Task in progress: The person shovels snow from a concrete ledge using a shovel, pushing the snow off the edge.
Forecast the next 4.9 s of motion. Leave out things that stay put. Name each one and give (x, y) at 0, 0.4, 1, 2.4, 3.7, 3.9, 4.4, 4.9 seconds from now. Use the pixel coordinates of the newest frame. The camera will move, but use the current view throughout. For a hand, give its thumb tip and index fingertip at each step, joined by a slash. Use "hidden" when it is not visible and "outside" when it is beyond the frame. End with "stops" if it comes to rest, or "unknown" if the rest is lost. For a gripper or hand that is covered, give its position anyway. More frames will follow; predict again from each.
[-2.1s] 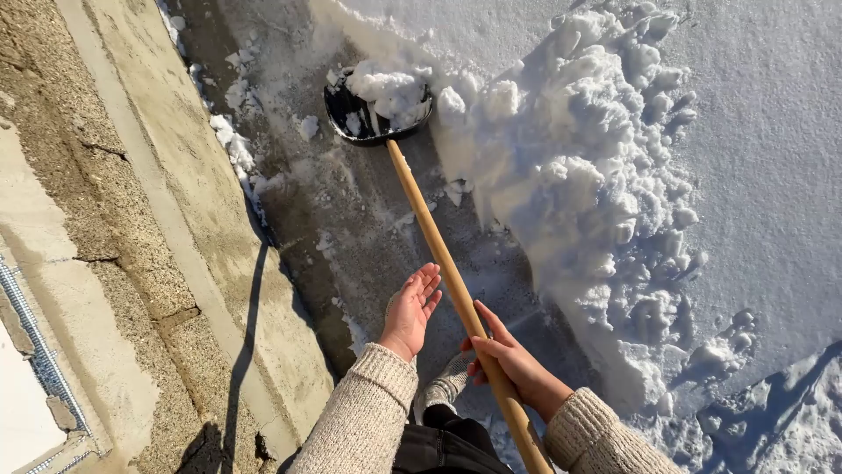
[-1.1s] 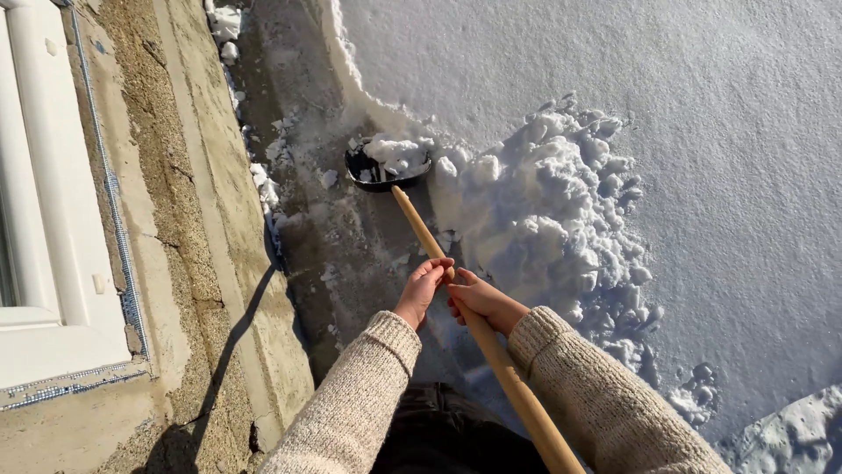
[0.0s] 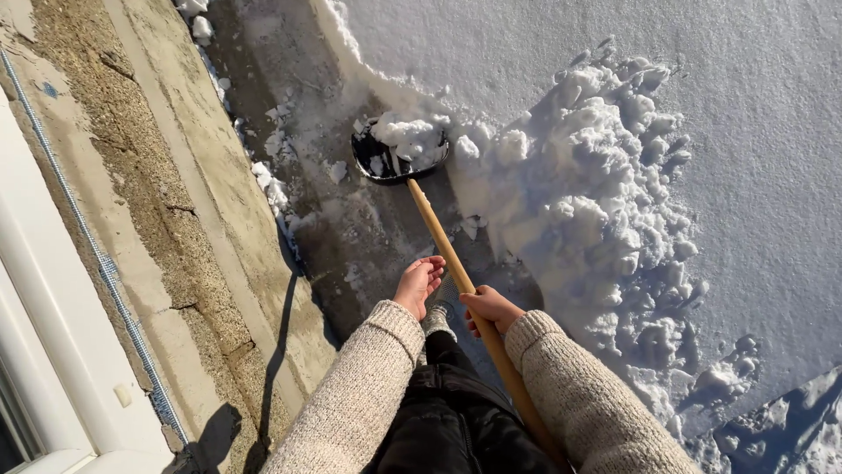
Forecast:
black snow shovel with wooden handle: (434, 226) (435, 205) (415, 187) (443, 186) (373, 120) (368, 102) (370, 98) (445, 79)
left hand: (430, 267)/(441, 257) (419, 236)/(431, 226) (442, 230)/(436, 245) (467, 236)/(461, 249) (389, 162)/(407, 173) (383, 146)/(400, 158) (377, 141)/(393, 153) (454, 129)/(456, 146)
right hand: (458, 297)/(473, 295) (456, 264)/(473, 268) (420, 257)/(431, 257) (453, 264)/(456, 277) (385, 160)/(405, 164) (379, 139)/(396, 147) (379, 148)/(394, 158) (451, 145)/(453, 159)

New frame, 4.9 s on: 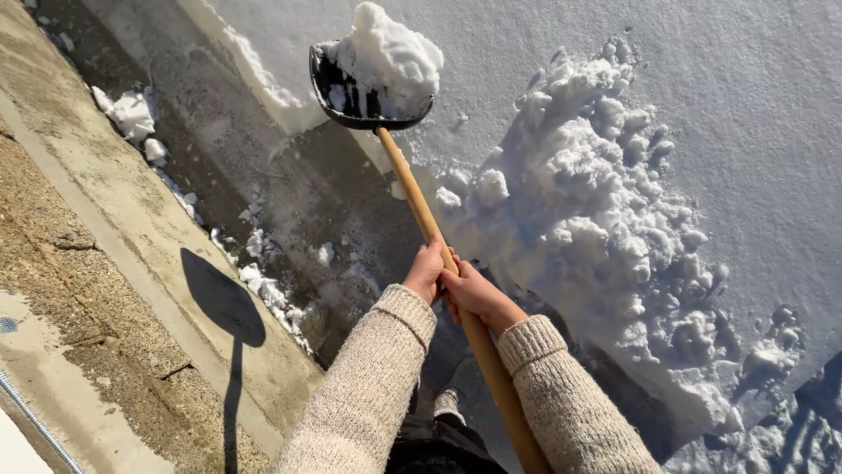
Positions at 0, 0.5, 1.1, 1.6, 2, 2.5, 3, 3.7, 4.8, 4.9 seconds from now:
black snow shovel with wooden handle: (412, 191) (480, 215) (425, 324) (436, 336) (437, 340) (444, 343) (417, 298) (358, 220) (471, 157) (465, 165)
left hand: (435, 232)/(441, 244) (502, 267)/(497, 274) (445, 357)/(462, 367) (456, 368)/(479, 378) (453, 374)/(481, 386) (462, 380)/(490, 393) (434, 335)/(458, 342) (380, 258)/(400, 260) (505, 224)/(494, 227) (491, 230)/(490, 237)
right hand: (436, 269)/(442, 276) (503, 308)/(501, 314) (460, 406)/(472, 403) (472, 419)/(489, 412) (471, 429)/(490, 420) (483, 436)/(506, 419) (445, 374)/(466, 356) (365, 272)/(388, 271) (499, 245)/(491, 258) (492, 253)/(488, 267)

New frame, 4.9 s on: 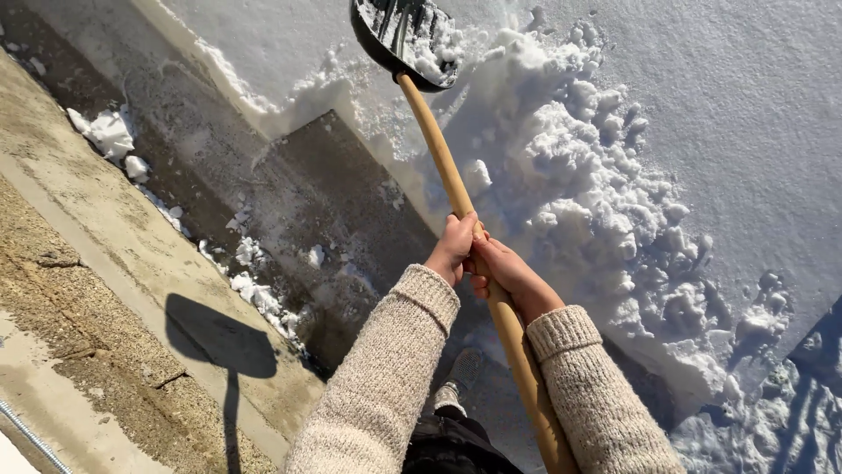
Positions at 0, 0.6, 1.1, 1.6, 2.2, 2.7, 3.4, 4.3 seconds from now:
black snow shovel with wooden handle: (439, 149) (380, 263) (390, 286) (372, 278) (305, 234) (281, 194) (250, 135) (212, 113)
left hand: (472, 212)/(472, 220) (404, 293)/(419, 294) (427, 315)/(439, 317) (411, 310)/(431, 318) (348, 266)/(361, 273) (323, 218)/(338, 238) (295, 164)/(311, 187) (248, 153)/(259, 168)
right hand: (472, 231)/(470, 246) (438, 354)/(437, 322) (442, 365)/(440, 331) (424, 352)/(423, 324) (339, 288)/(344, 268) (319, 243)/(322, 224) (288, 177)/(293, 165) (227, 174)/(251, 171)

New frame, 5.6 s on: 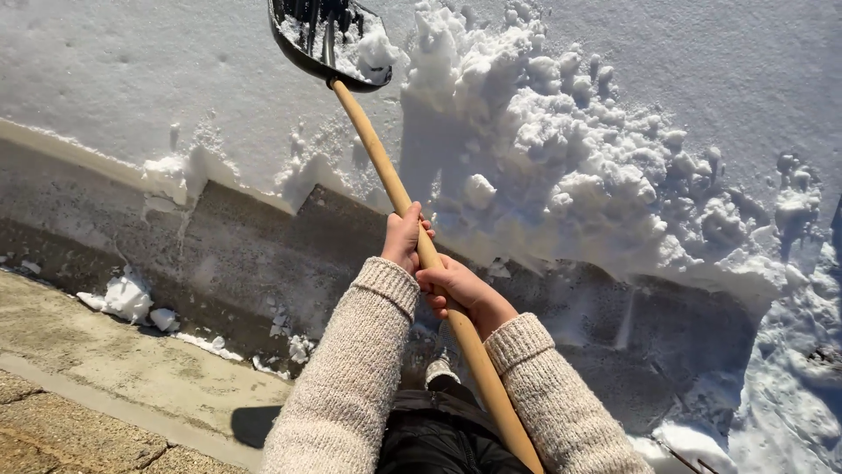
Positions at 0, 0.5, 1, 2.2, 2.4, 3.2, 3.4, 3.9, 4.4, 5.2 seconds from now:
black snow shovel with wooden handle: (376, 154) (374, 211) (368, 282) (357, 287) (344, 276) (258, 220) (249, 215) (248, 220) (281, 183) (398, 170)
left hand: (419, 201)/(414, 214) (410, 249)/(411, 261) (411, 305)/(413, 316) (397, 301)/(417, 308) (383, 290)/(404, 297) (296, 239)/(316, 245) (287, 235)/(309, 243) (285, 244)/(304, 255) (316, 215)/(330, 232) (432, 226)/(427, 238)
right hand: (414, 276)/(414, 263) (426, 335)/(424, 319) (436, 395)/(439, 370) (429, 359)/(434, 335) (416, 341)/(422, 321) (311, 278)/(325, 263) (296, 274)/(311, 262) (287, 290)/(304, 277) (319, 282)/(331, 269) (405, 300)/(416, 289)

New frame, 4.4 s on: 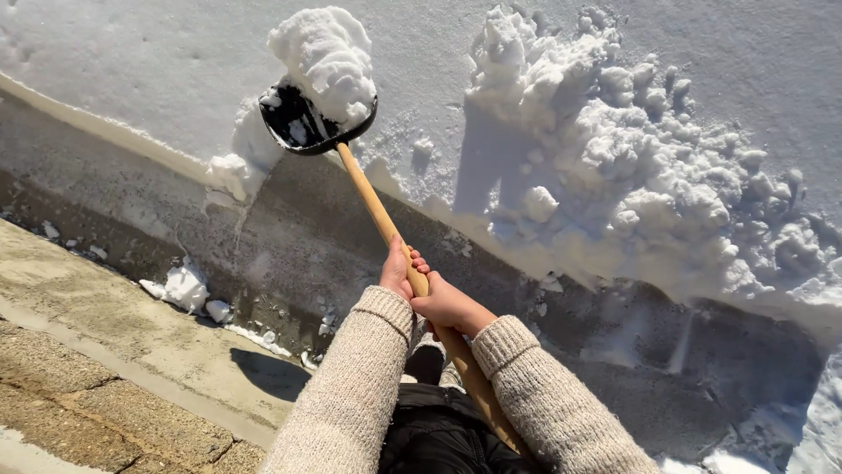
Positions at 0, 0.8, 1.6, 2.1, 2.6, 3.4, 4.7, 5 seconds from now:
black snow shovel with wooden handle: (371, 200) (500, 196) (351, 299) (363, 290) (347, 250) (316, 196) (617, 189) (549, 202)
left hand: (397, 231)/(409, 249) (522, 253)/(513, 263) (397, 320)/(408, 333) (399, 316)/(422, 320) (380, 279)/(403, 282) (343, 229)/(364, 235) (606, 248)/(592, 261) (546, 254)/(557, 278)
right hand: (413, 307)/(420, 292) (510, 335)/(515, 321) (419, 393)/(422, 366) (419, 372)/(430, 356) (385, 314)/(404, 309) (347, 253)/(367, 254) (608, 322)/(611, 318) (557, 342)/(561, 329)

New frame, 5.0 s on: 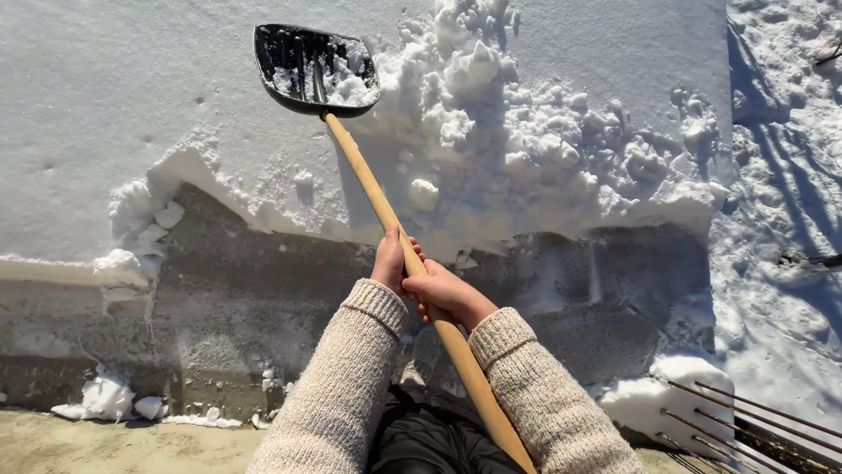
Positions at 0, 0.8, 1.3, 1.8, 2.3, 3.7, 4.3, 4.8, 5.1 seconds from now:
black snow shovel with wooden handle: (364, 176) (261, 317) (291, 320) (261, 293) (217, 258) (382, 120) (416, 167) (374, 311) (287, 359)
left hand: (392, 223)/(411, 241) (309, 331)/(333, 331) (337, 337)/(358, 336) (310, 312)/(333, 309) (266, 279)/(290, 277) (405, 181)/(408, 201) (397, 220)/(392, 234) (326, 353)/(330, 364) (229, 399)/(243, 398)
right hand: (402, 288)/(408, 277) (329, 378)/(336, 365) (343, 381)/(355, 368) (299, 346)/(316, 323) (245, 300)/(269, 296) (381, 228)/(388, 231) (346, 250)/(360, 255) (289, 370)/(308, 370) (192, 412)/(214, 413)

